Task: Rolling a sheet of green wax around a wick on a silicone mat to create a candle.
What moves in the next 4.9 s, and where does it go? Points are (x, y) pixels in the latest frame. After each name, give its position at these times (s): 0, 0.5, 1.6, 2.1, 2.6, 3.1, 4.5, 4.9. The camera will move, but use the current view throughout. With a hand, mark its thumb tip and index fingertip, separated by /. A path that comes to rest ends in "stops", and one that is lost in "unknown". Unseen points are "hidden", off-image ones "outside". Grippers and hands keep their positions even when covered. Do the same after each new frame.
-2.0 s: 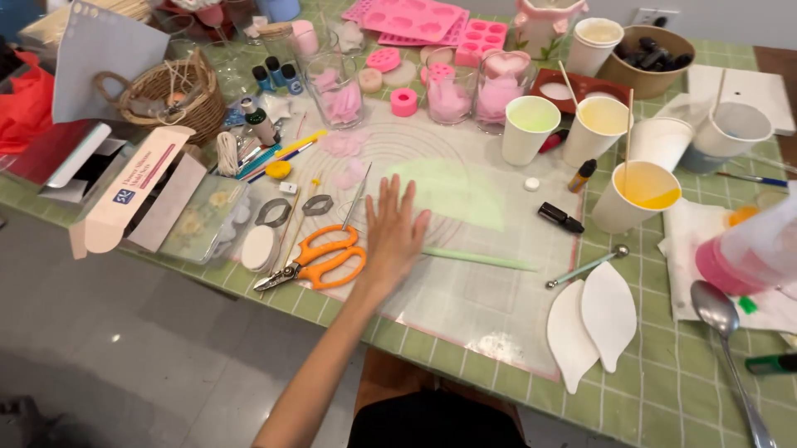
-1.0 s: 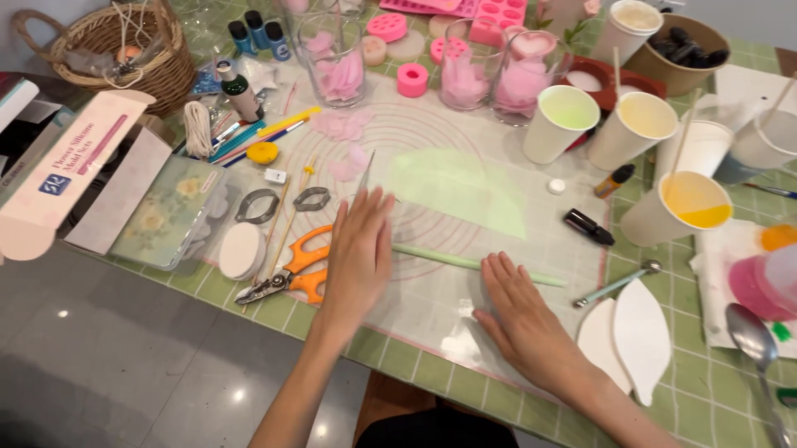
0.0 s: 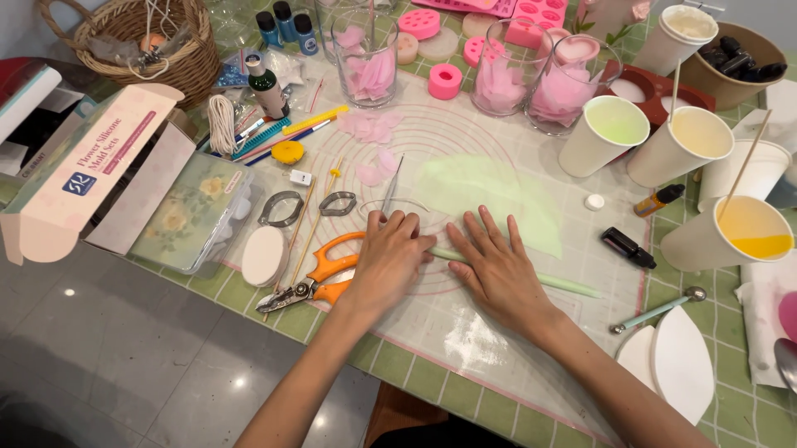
thin green rolled wax candle with wick: (511, 270) (517, 261) (577, 300) (586, 278) (587, 278) (594, 303) (565, 278) (566, 253)
left hand: (422, 262)/(431, 245) (424, 236)/(436, 232) (612, 250)/(652, 219) (631, 212)/(645, 208) (658, 217)/(660, 219) (633, 239)/(671, 229) (641, 208)/(640, 210) (631, 177)/(645, 147)
right hand: (453, 267)/(452, 224) (458, 248)/(451, 227) (627, 251)/(580, 277) (639, 232)/(586, 240) (651, 223)/(601, 245) (650, 237)/(622, 282) (617, 226)/(573, 240) (621, 204)/(572, 201)

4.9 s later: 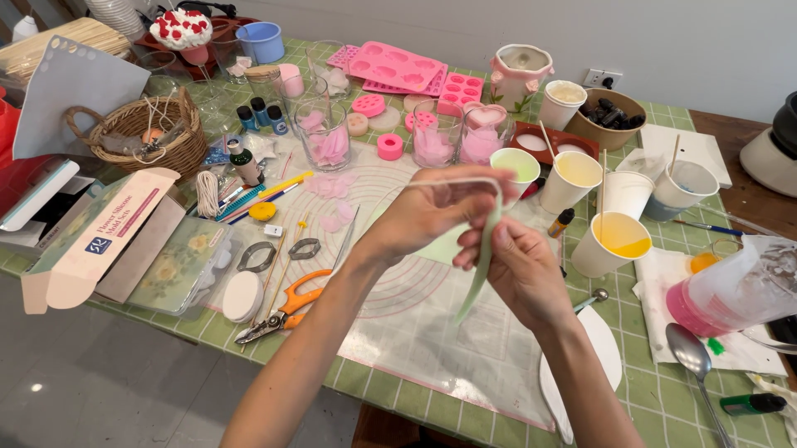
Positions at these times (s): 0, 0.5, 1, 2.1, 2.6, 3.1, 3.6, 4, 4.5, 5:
thin green rolled wax candle with wick: (481, 268) (496, 236) (490, 249) (440, 286) (451, 294) (452, 293) (439, 292) (422, 283) (424, 283) (436, 284)
left hand: (488, 200)/(501, 181) (495, 257)/(505, 259) (485, 265)/(490, 280) (433, 293)/(431, 282) (466, 304)/(468, 296) (468, 308)/(470, 293) (437, 322)/(437, 287) (368, 290)/(362, 257) (383, 283)/(385, 260) (403, 285)/(407, 263)
right hand: (503, 223)/(472, 225) (544, 189)/(514, 180) (532, 201)/(513, 194) (566, 307)/(561, 305) (481, 312)/(481, 293) (481, 313)/(481, 292) (461, 334)/(470, 285) (415, 253)/(440, 212) (408, 261)/(430, 217) (485, 290)/(491, 253)

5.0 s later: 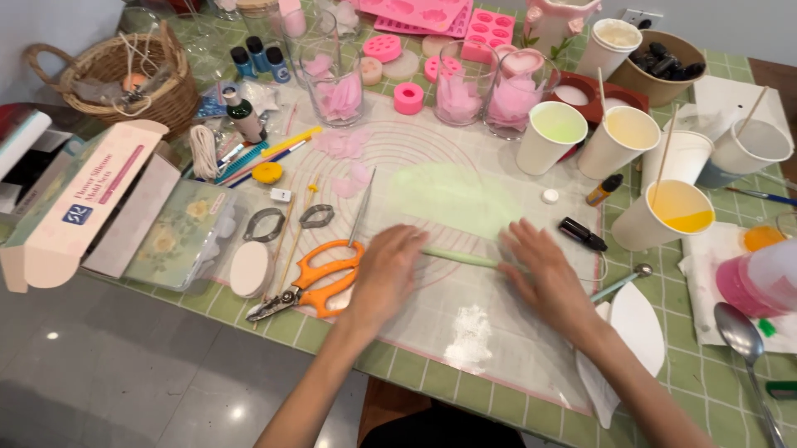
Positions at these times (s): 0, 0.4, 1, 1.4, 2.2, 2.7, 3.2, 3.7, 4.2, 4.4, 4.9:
thin green rolled wax candle with wick: (453, 256) (466, 262) (466, 261) (461, 260) (461, 260) (463, 261) (458, 261) (461, 264) (468, 264) (470, 265) (479, 262)
left hand: (417, 256)/(422, 233) (469, 270)/(467, 263) (465, 268)/(473, 260) (466, 265)/(469, 258) (456, 267)/(458, 256) (455, 269)/(458, 252) (444, 252)/(446, 247) (452, 272)/(452, 257) (462, 273)/(457, 256) (465, 274)/(457, 260) (473, 270)/(465, 259)
right hand: (506, 264)/(515, 224) (506, 279)/(508, 265) (507, 281)/(506, 262) (487, 275)/(484, 260) (473, 272)/(471, 260) (473, 273)/(472, 258) (472, 271)/(470, 258) (484, 280)/(487, 262) (497, 275)/(496, 258) (499, 282)/(498, 263) (528, 276)/(523, 253)

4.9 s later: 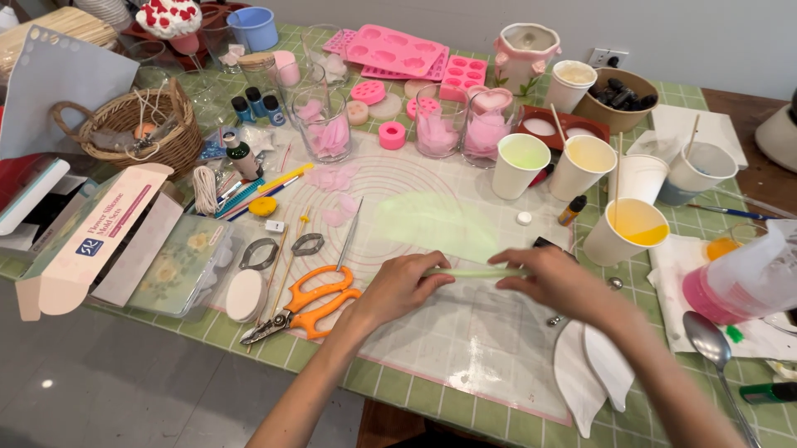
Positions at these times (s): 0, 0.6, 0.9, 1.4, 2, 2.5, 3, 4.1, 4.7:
thin green rolled wax candle with wick: (456, 273) (493, 251) (488, 240) (485, 232) (472, 192) (481, 184) (476, 184) (467, 193) (474, 199)
left hand: (451, 280)/(444, 271) (473, 258)/(505, 272) (469, 241)/(505, 248) (476, 223)/(499, 237) (479, 162)/(492, 185) (501, 145)/(515, 148) (494, 144)/(508, 151) (484, 127)/(492, 152) (503, 157)/(499, 182)
right hand: (500, 283)/(496, 262) (527, 187)/(514, 175) (514, 157)/(506, 152) (510, 137)/(496, 122) (601, 95)/(584, 88) (463, 214)/(463, 189) (467, 204)/(455, 194) (445, 222)/(442, 214) (456, 199)/(457, 192)

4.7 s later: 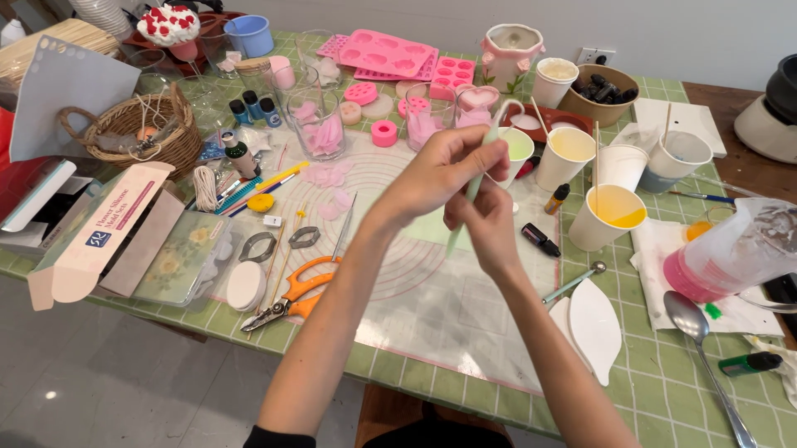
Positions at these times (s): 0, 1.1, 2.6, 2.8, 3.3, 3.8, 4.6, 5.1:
thin green rolled wax candle with wick: (472, 189) (470, 191) (470, 274) (474, 280) (479, 284) stops
left hand: (498, 146)/(496, 172) (492, 129)/(497, 146) (376, 245)/(379, 247) (349, 238)/(342, 222) (467, 308)/(468, 273) (471, 309)/(466, 275) (466, 310)/(461, 273) (472, 315)/(472, 277)
right hand: (455, 191)/(455, 184) (479, 201)/(454, 212) (467, 286)/(469, 270) (476, 301)/(488, 262) (487, 313)/(494, 271) (489, 314)/(494, 276) (492, 317)/(498, 278) (487, 310)/(485, 275)

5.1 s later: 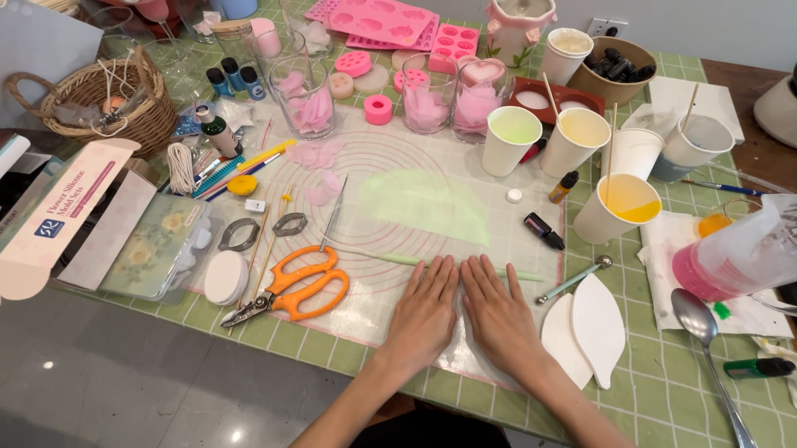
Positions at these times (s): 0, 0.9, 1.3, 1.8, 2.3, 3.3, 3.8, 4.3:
left hand: (451, 300)/(452, 261) (430, 289)/(430, 250) (432, 296)/(431, 256) (433, 288)/(432, 250) (430, 297)/(429, 258) (441, 316)/(442, 275) (445, 306)/(443, 269) (442, 304)/(440, 265)
right hand: (467, 295)/(467, 259) (450, 294)/(452, 256) (442, 297)/(445, 260) (442, 286)/(446, 252) (440, 294)/(445, 259) (462, 312)/(466, 275) (460, 305)/(466, 270) (457, 300)/(464, 265)

